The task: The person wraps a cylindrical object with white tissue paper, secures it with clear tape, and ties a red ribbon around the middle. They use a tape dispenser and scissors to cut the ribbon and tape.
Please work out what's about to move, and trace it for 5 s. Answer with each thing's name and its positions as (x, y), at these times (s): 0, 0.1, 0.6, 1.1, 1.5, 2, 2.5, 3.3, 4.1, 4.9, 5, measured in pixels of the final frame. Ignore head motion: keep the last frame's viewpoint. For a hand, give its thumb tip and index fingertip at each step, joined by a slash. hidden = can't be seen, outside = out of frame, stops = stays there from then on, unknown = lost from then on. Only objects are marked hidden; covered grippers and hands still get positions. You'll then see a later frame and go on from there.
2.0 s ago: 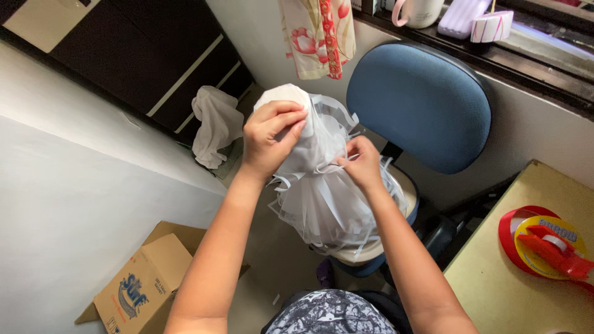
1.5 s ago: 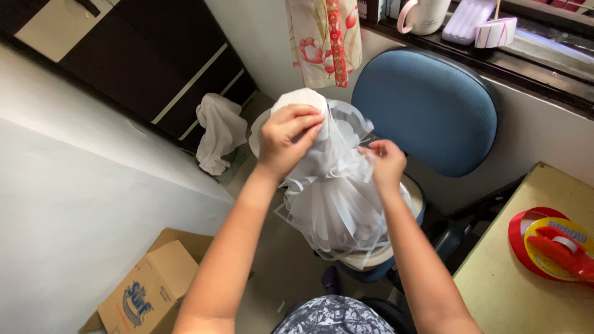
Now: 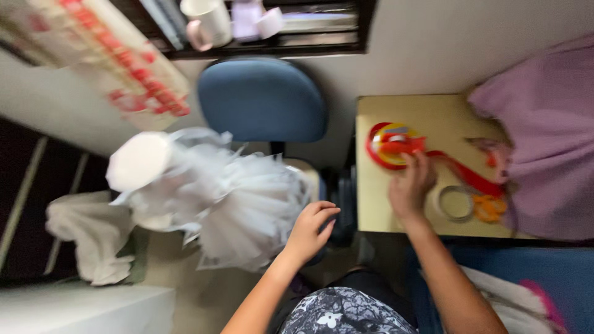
white paper-wrapped bouquet: (212, 193) (212, 193) (212, 193) (212, 193) (212, 193) (212, 193) (221, 207) (191, 216) (186, 226) (188, 209) (192, 205)
left hand: (334, 222)/(337, 210) (353, 206)/(355, 190) (397, 155)/(397, 132) (392, 153)/(396, 132) (395, 152)/(399, 137) (300, 147)/(301, 133) (166, 153)/(106, 159) (155, 187)/(145, 129) (209, 274)/(207, 267) (199, 217)/(193, 214) (199, 213)/(190, 207)
right hand: (396, 176)/(405, 154) (431, 171)/(442, 149) (408, 153)/(416, 148) (445, 150)/(440, 151) (436, 141)/(436, 140) (356, 132)/(361, 131) (267, 179)/(273, 177) (257, 200)/(263, 196) (209, 273)/(211, 268) (198, 216)/(202, 210) (199, 211)/(204, 205)

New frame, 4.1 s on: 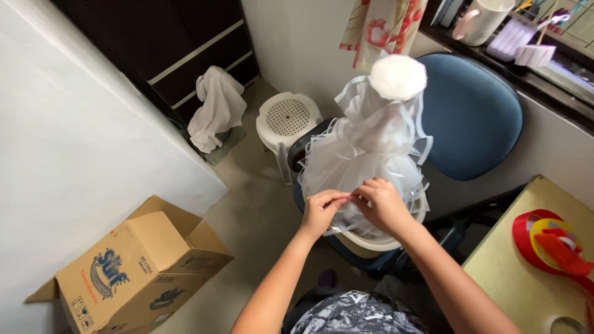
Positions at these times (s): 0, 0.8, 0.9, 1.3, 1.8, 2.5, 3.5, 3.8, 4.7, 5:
white paper-wrapped bouquet: (371, 153) (383, 143) (384, 143) (394, 136) (407, 119) (423, 110) (418, 114) (417, 115) (412, 118) (412, 118)
left hand: (344, 201)/(346, 195) (369, 154)/(369, 149) (367, 151)/(365, 141) (377, 145)/(372, 132) (401, 112)/(397, 108) (428, 83)/(422, 82) (423, 86)/(407, 76) (423, 89)/(406, 70) (439, 138)/(438, 112) (504, 222)/(517, 205)
right hand: (352, 201)/(357, 199) (383, 154)/(391, 153) (385, 151)/(396, 151) (394, 146)/(406, 146) (410, 120)/(423, 120) (438, 92)/(446, 95) (436, 89)/(459, 99) (439, 91)/(462, 102) (476, 160)/(482, 155) (563, 246)/(592, 237)

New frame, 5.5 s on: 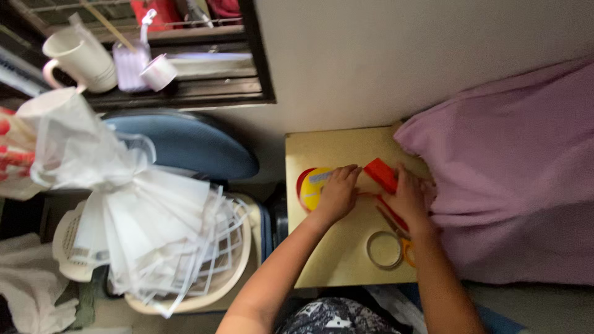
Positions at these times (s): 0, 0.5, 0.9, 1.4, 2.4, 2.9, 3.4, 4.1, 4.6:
red tape dispenser: (381, 174) (362, 187) (314, 175) (290, 190) (289, 194) (288, 199) (292, 203) (290, 195) (296, 190)
left hand: (359, 193)/(359, 168) (351, 189)/(357, 166) (309, 190)/(313, 139) (282, 203)/(275, 186) (281, 199)/(285, 193) (276, 201)/(284, 196) (283, 208)/(292, 199) (274, 203)/(282, 192) (292, 201)/(282, 195)
right hand: (381, 193)/(398, 164) (361, 206)/(368, 171) (328, 190)/(326, 170) (301, 201)/(290, 176) (302, 209)/(299, 188) (302, 215)/(294, 201) (307, 203)/(298, 202) (296, 211)/(295, 196) (303, 198)/(304, 193)

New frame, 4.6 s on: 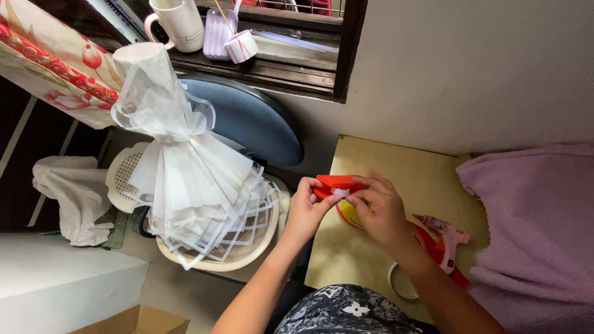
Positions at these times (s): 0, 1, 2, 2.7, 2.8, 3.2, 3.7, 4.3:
white paper-wrapped bouquet: (186, 158) (186, 158) (186, 158) (171, 163) (168, 158) (166, 152) (163, 150) (159, 149)
red tape dispenser: (339, 186) (337, 203) (410, 204) stops
left hand: (336, 198)/(326, 189) (315, 201)/(319, 185) (321, 208)/(324, 208) (169, 165)/(166, 165) (168, 161)/(165, 158) (166, 148)/(160, 147) (164, 150)/(158, 149) (160, 144)/(151, 143)
right hand: (349, 200)/(352, 195) (375, 202)/(395, 211) (335, 214)/(342, 217) (191, 162)/(200, 161) (187, 156)/(196, 155) (187, 146)/(193, 143) (181, 145)/(187, 143) (173, 139)/(181, 140)

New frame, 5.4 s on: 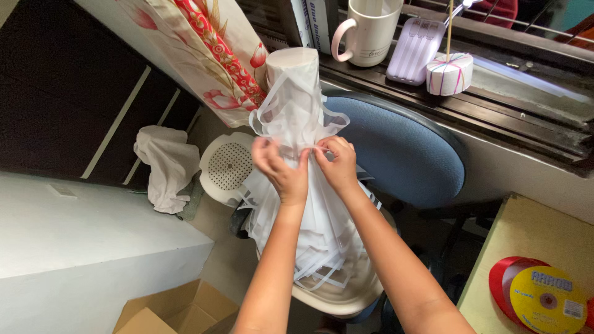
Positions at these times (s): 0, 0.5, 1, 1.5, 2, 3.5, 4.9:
white paper-wrapped bouquet: (306, 169) (303, 171) (303, 168) (298, 170) (280, 207) outside (298, 297)
left hand: (309, 151)/(273, 141) (304, 152)/(282, 141) (303, 151)/(279, 138) (297, 154)/(277, 141) (256, 207)/(243, 180) (303, 303)/(290, 303) (294, 268)/(280, 274)
right hand: (315, 150)/(320, 152) (317, 150)/(322, 149) (322, 151)/(322, 149) (311, 148)/(319, 146) (290, 204)/(284, 170) (333, 297)/(351, 224) (318, 265)/(381, 197)

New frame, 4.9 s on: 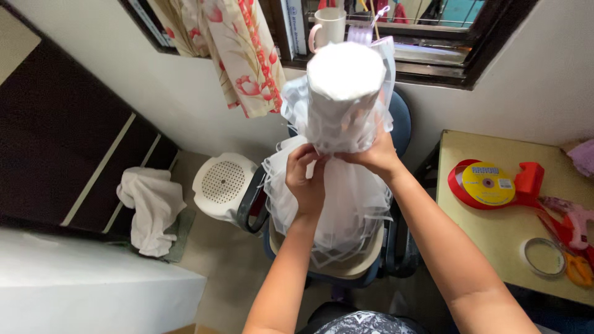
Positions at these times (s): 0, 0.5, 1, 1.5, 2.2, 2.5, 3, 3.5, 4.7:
white paper-wrapped bouquet: (334, 158) (360, 139) (349, 146) (335, 142) (318, 143) (259, 128) (277, 146) (318, 175) (340, 204)
red tape dispenser: (528, 183) (528, 183) (528, 183) (528, 183) (528, 183) (528, 183) (528, 183) (546, 171) (314, 134)
left hand: (324, 158)/(317, 156) (347, 127)/(304, 85) (340, 134)/(338, 107) (332, 140)/(322, 96) (311, 133)/(301, 112) (251, 130)/(224, 107) (266, 143)/(240, 124) (310, 167)/(286, 150) (331, 224)/(324, 174)
right hand: (338, 159)/(369, 95) (368, 130)/(400, 65) (361, 142)/(378, 71) (341, 135)/(348, 79) (392, 146)/(444, 92) (432, 191)/(454, 173) (513, 213)/(534, 201) (524, 166)/(537, 167) (315, 147)/(315, 124)

